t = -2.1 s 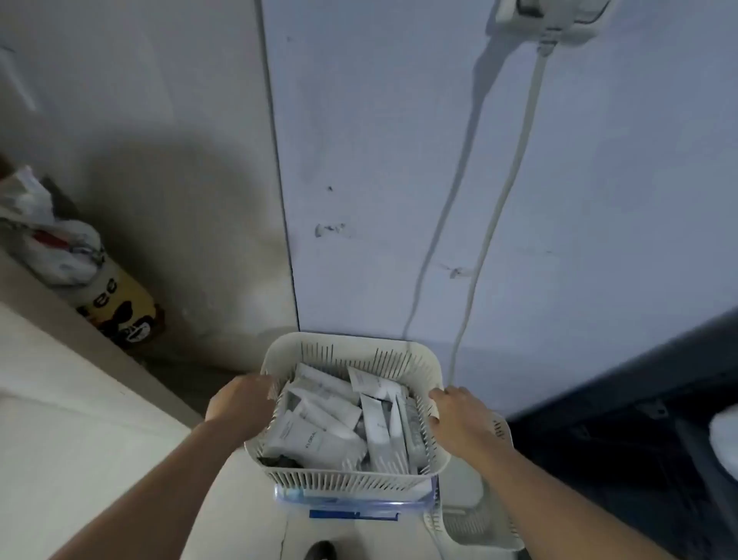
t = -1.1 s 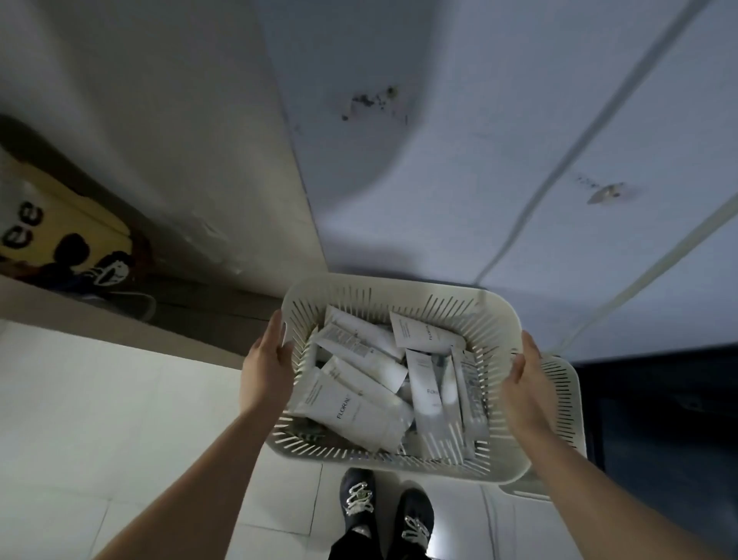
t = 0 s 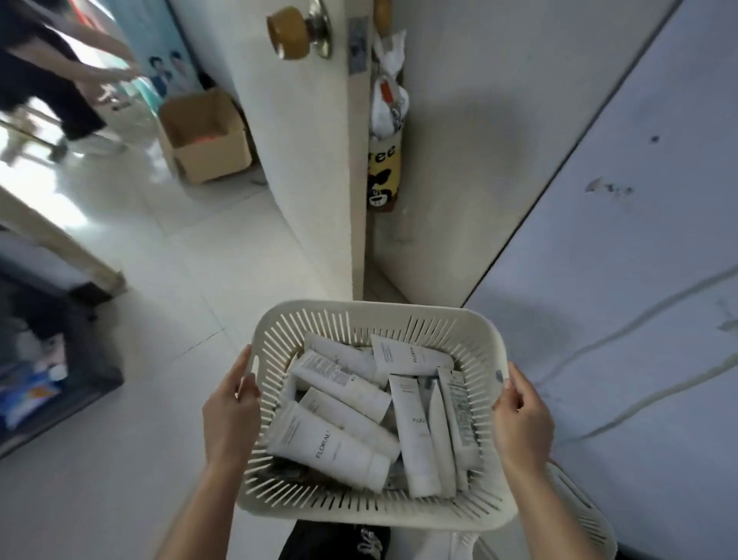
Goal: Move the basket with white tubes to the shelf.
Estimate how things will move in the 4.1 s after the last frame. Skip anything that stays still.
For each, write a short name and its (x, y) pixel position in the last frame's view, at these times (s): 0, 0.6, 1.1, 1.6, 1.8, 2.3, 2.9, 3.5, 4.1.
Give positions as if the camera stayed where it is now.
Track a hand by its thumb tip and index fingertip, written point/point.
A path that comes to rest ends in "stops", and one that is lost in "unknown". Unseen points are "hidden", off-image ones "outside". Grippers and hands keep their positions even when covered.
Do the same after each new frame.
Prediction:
cream slotted plastic basket: (378, 416) (131, 555) outside outside outside outside hidden hidden hidden
white FLORAL tube: (329, 447) outside outside outside outside outside hidden hidden hidden
white FLORAL tube: (414, 435) (180, 545) outside outside outside outside hidden hidden hidden
white FLORAL tube: (351, 423) outside outside outside outside outside hidden hidden hidden
white FLORAL tube: (411, 358) (146, 453) outside outside outside outside hidden hidden hidden
white FLORAL tube: (343, 386) outside outside outside outside outside hidden hidden hidden
white FLORAL tube: (344, 357) (34, 541) outside outside outside hidden hidden hidden hidden
left hand: (249, 378)/(247, 344) outside outside outside unknown
right hand: (511, 383)/(508, 365) (227, 401)/(228, 378) outside outside outside outside unknown

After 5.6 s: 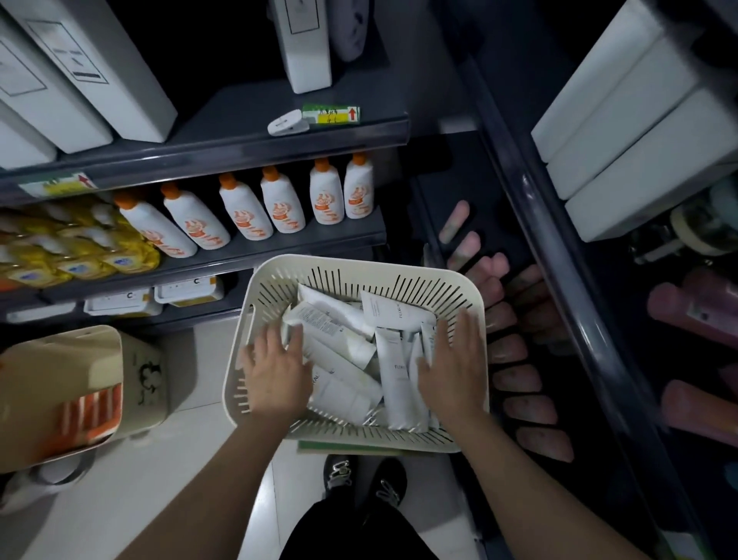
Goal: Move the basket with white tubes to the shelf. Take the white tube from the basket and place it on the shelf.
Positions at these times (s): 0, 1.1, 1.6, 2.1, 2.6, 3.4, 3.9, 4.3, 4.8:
white FLORAL tube: (325, 393) (331, 378) (342, 369) (402, 367) outside hidden hidden hidden hidden
white FLORAL tube: (394, 378) (383, 376) (388, 357) (485, 377) outside hidden hidden hidden hidden
left hand: (312, 360)/(295, 319) (321, 373)/(313, 365) (333, 358)/(329, 345) (391, 339)/(392, 316) outside unknown
right hand: (418, 357)/(444, 320) (372, 374)/(390, 370) (385, 357)/(389, 341) (468, 367)/(485, 346) outside unknown

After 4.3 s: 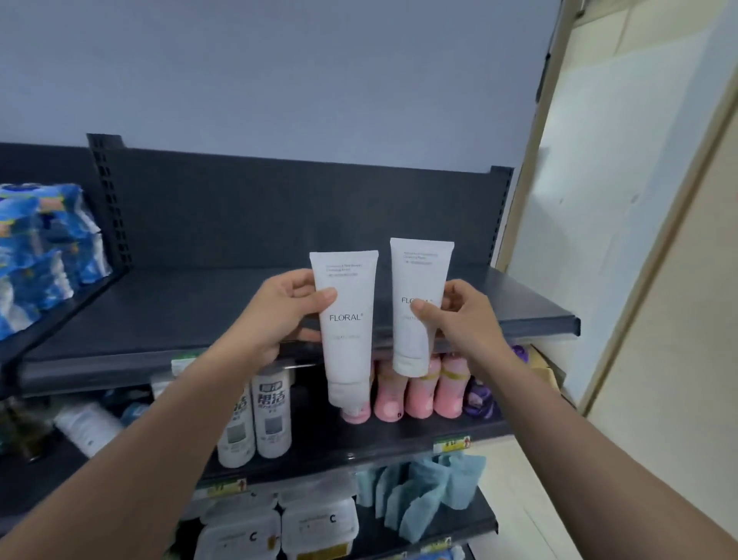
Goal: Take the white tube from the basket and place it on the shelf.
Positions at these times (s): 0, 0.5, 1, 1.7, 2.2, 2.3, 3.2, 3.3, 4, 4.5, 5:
white FLORAL tube: (346, 326) (407, 249) (425, 241) (449, 236) (444, 238) (442, 237) (444, 234) (444, 234) (444, 234) hidden hidden
white FLORAL tube: (417, 305) (454, 246) (469, 238) (476, 233) (471, 232) (471, 232) (484, 218) (484, 218) (484, 218) hidden hidden
left hand: (334, 293)/(340, 284) (399, 223)/(401, 218) (419, 220)/(419, 218) (442, 222)/(444, 215) (438, 225)/(441, 218) (436, 225)/(439, 218) (407, 235)/(399, 226) (396, 236)/(387, 227) (238, 307)/(222, 298) outside unknown
right hand: (414, 303)/(426, 297) (451, 245)/(462, 240) (463, 240)/(473, 236) (468, 236)/(473, 231) (465, 236)/(467, 231) (465, 236)/(467, 230) (463, 230)/(463, 215) (451, 234)/(448, 218) (321, 286)/(304, 264) (120, 402)/(92, 371) outside

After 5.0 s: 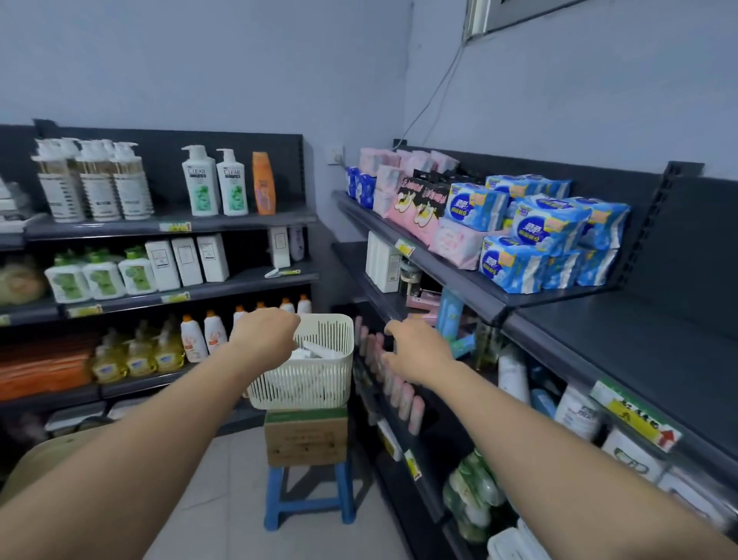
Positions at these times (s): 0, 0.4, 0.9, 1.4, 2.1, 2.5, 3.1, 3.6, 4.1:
white FLORAL tube: hidden hidden hidden (292, 369) (292, 369) (294, 369) (294, 362) (294, 355) (294, 323)
white FLORAL tube: hidden hidden (322, 354) (322, 354) (322, 354) (315, 355) (317, 362) (316, 358) (321, 326)
left hand: (295, 337)/(291, 326) (285, 324)/(281, 314) (281, 315)/(278, 312) (274, 325)/(271, 323) (281, 352)/(271, 348) (284, 363)/(270, 363) (287, 354)/(280, 354) (288, 345)/(284, 350) (288, 313)/(287, 314)
right hand: (383, 351)/(389, 332) (350, 328)/(354, 315) (335, 311)/(336, 303) (320, 313)/(322, 311) (317, 336)/(321, 335) (310, 342)/(316, 342) (309, 351)/(315, 344) (317, 342)/(316, 339) (319, 309)/(323, 309)

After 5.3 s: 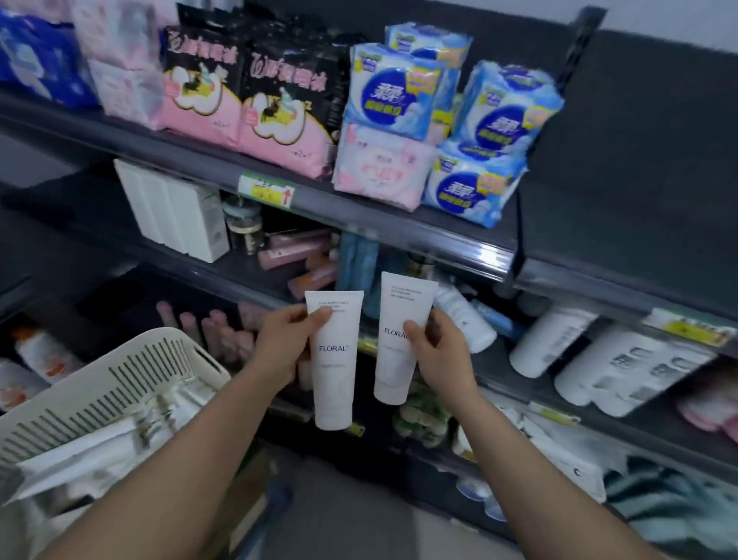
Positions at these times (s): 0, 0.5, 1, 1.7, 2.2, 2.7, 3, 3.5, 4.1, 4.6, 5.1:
white FLORAL tube: (333, 358) (564, 407) outside outside outside outside outside outside outside stops
white FLORAL tube: (400, 337) (670, 419) outside outside outside outside outside outside outside outside hidden
left hand: (328, 311)/(330, 314) (598, 360)/(598, 363) outside outside outside outside outside outside outside outside outside
right hand: (407, 322)/(408, 317) (709, 408)/(709, 408) outside outside outside outside outside outside outside outside outside

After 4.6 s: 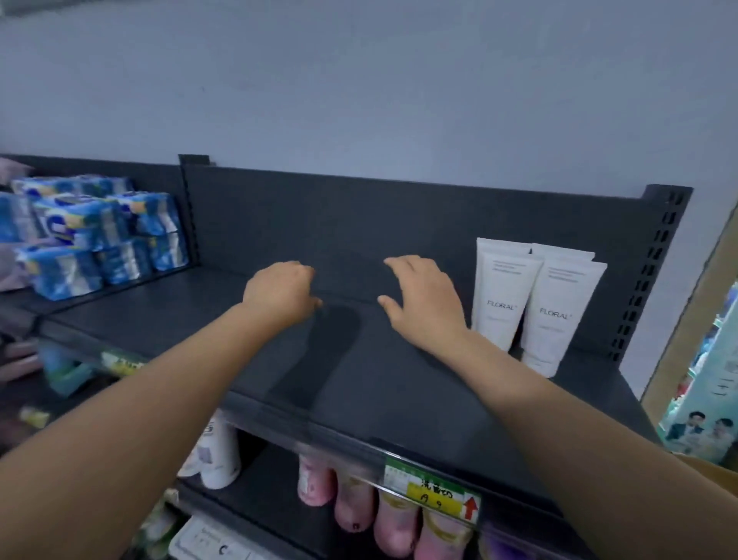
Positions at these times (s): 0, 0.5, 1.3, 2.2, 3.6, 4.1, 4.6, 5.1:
left hand: (320, 296)/(306, 279) (55, 329)/(46, 316) outside outside outside outside outside outside
right hand: (381, 293)/(386, 256) (171, 317)/(181, 284) outside outside outside outside outside outside

